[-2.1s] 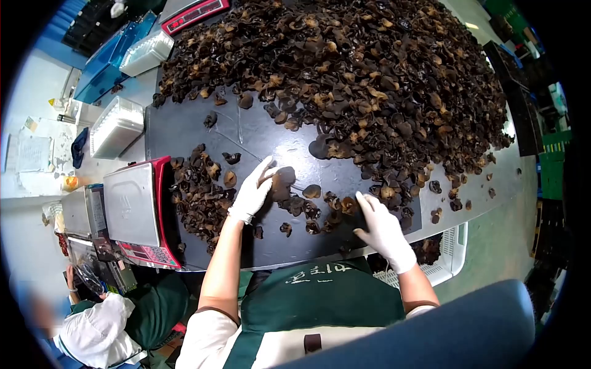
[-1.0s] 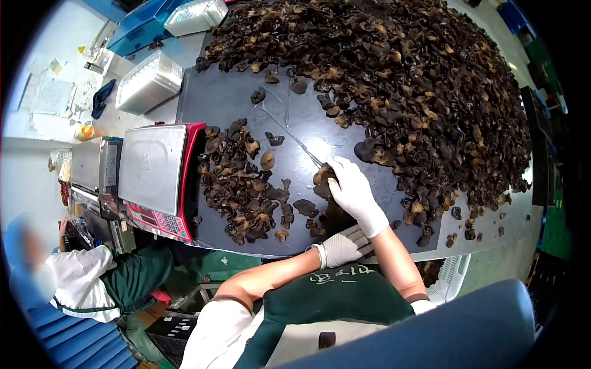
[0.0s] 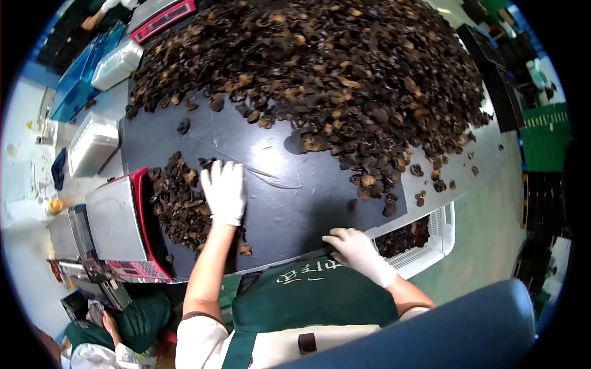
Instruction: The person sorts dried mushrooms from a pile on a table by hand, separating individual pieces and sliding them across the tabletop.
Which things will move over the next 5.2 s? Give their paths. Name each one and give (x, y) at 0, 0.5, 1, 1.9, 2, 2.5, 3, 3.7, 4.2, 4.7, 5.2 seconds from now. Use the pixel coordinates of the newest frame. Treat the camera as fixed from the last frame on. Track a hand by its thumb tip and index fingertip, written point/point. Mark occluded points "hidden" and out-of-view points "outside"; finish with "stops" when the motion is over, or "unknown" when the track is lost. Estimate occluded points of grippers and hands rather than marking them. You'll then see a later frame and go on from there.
large flat dark mushroom: (295, 144) (295, 144) (307, 163) (271, 174) (271, 174) (271, 174) (271, 174) (268, 171) (252, 176) (251, 179) hidden
curled brown mushroom: hidden hidden hidden (293, 189) (293, 189) (293, 189) (288, 183) (292, 187) (323, 182) (327, 181) hidden
left hand: (241, 178)/(237, 165) (246, 171)/(242, 151) (309, 172)/(311, 157) (256, 278)/(265, 264) (255, 270)/(256, 261) (248, 244)/(244, 233) (311, 255)/(317, 237) (273, 196)/(274, 176) (292, 213)/(290, 204) (319, 213)/(322, 191) (223, 184)/(222, 166)
right hand: (335, 252)/(328, 239) (399, 197)/(396, 193) (337, 233)/(332, 221) (323, 234)/(331, 203) (300, 233)/(300, 208) (334, 197)/(327, 187) (282, 191)/(287, 163) (299, 183)/(294, 175) (324, 188)/(315, 186) (315, 183)/(308, 172) (386, 205)/(397, 190)

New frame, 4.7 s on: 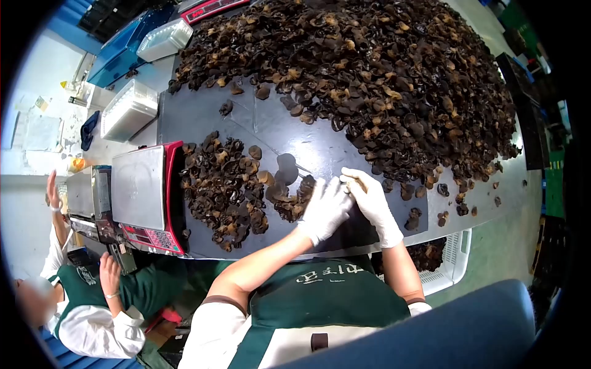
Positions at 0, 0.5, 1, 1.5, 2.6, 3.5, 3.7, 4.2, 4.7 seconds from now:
left hand: (345, 215)/(351, 193) (256, 170)/(259, 152) (379, 200)/(388, 183) (330, 188)/(336, 179) (340, 181)/(345, 172) (342, 179)/(345, 171) unknown
right hand: (347, 183)/(342, 172) (410, 218)/(422, 205) (436, 209)/(431, 198) (392, 198)/(396, 176) (378, 161)/(376, 153) (403, 200)/(405, 196) (387, 166)/(385, 153) (419, 204)/(418, 194) (433, 228)/(433, 222)

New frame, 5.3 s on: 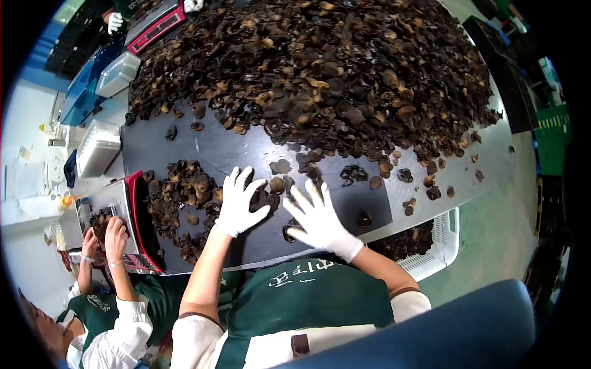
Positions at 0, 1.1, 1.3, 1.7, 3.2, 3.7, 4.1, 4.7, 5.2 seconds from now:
left hand: (267, 209)/(262, 180) (242, 194)/(243, 182) (265, 174)/(269, 164) (227, 199)/(227, 188) (224, 209)/(220, 204) (178, 216)/(169, 206) (204, 228)/(206, 213) (192, 130)/(177, 118) (258, 131)/(254, 116)
right hand: (290, 231)/(287, 200) (301, 199)/(300, 187) (283, 193)/(280, 180) (353, 239)/(347, 230) (315, 236)/(314, 223) (206, 180)/(196, 148) (166, 199)/(152, 170) (249, 134)/(253, 127) (304, 147)/(305, 124)

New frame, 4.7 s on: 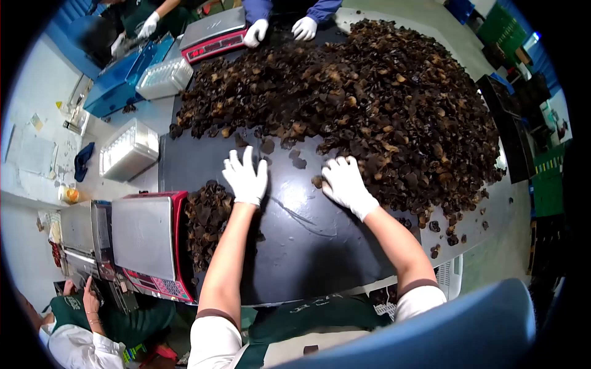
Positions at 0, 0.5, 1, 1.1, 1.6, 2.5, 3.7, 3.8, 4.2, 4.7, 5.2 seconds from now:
large lobed dark mushroom: hidden hidden hidden hidden hidden hidden hidden hidden (267, 244) (259, 243) (289, 257)
left hand: (263, 164)/(248, 148) (332, 179)/(331, 165) (338, 205)/(339, 187) (344, 234)/(350, 218) (335, 251)/(340, 234) (300, 271)/(295, 259) (306, 256)/(303, 242) (282, 255)/(278, 242) (255, 259)/(250, 250) (255, 240)/(254, 234) (279, 257)/(281, 251)
right hand: (325, 181)/(329, 175) (376, 200)/(380, 181) (360, 223)/(368, 197) (351, 252)/(352, 233) (348, 256)/(354, 231) (323, 290)/(315, 279) (346, 226)/(344, 216) (344, 222)/(343, 211) (328, 231)/(327, 218) (342, 236)/(340, 225) (337, 243)/(336, 231)

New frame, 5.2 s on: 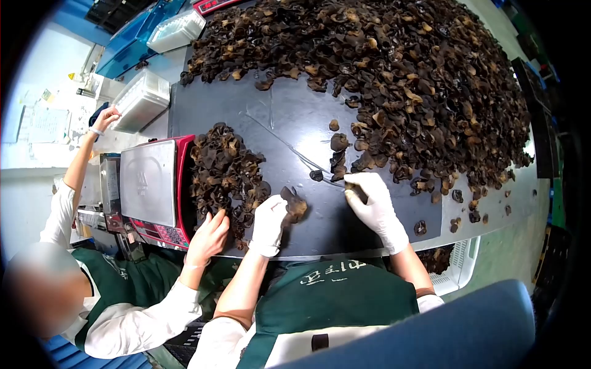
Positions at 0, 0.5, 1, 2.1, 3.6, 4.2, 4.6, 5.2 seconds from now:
large lobed dark mushroom: (294, 206) (329, 216) (413, 239) hidden hidden hidden hidden hidden
rounded brown mushroom: (339, 142) (339, 142) (339, 142) (324, 142) hidden hidden hidden hidden
left hand: (283, 204)/(286, 198) (314, 214)/(316, 208) (313, 192)/(312, 189) (294, 158)/(301, 139) (325, 256)/(328, 250) (286, 175)/(271, 154) (363, 200)/(356, 166) (391, 152)/(393, 144)
right hand: (347, 194)/(347, 179) (335, 219)/(328, 209) (409, 248)/(398, 245) (326, 145)/(322, 135) (297, 217)/(288, 192) (381, 234)/(406, 215) (413, 240)/(425, 224) (452, 188)/(457, 181)

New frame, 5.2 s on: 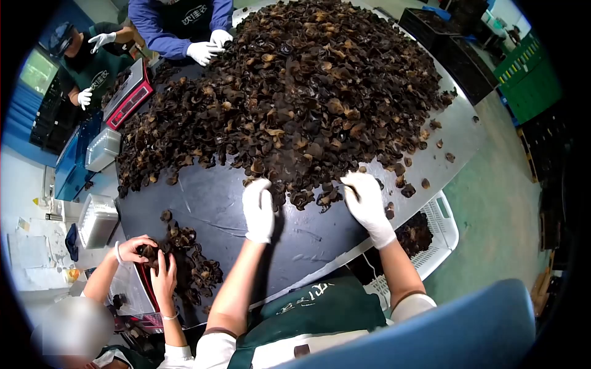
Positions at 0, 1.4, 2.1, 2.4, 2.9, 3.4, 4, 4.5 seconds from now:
left hand: (271, 192)/(271, 184) (265, 237)/(259, 220) (227, 258)/(224, 246) (223, 258)/(221, 246) (203, 254)/(206, 241) (231, 247)/(231, 230) (203, 274)/(196, 264) (236, 296)/(235, 290)
right hand: (347, 188)/(346, 180) (298, 252)/(297, 224) (258, 279)/(246, 256) (245, 249)/(240, 223) (235, 271)/(226, 249) (304, 279)/(294, 237) (240, 253)/(233, 249) (240, 271)/(242, 261)

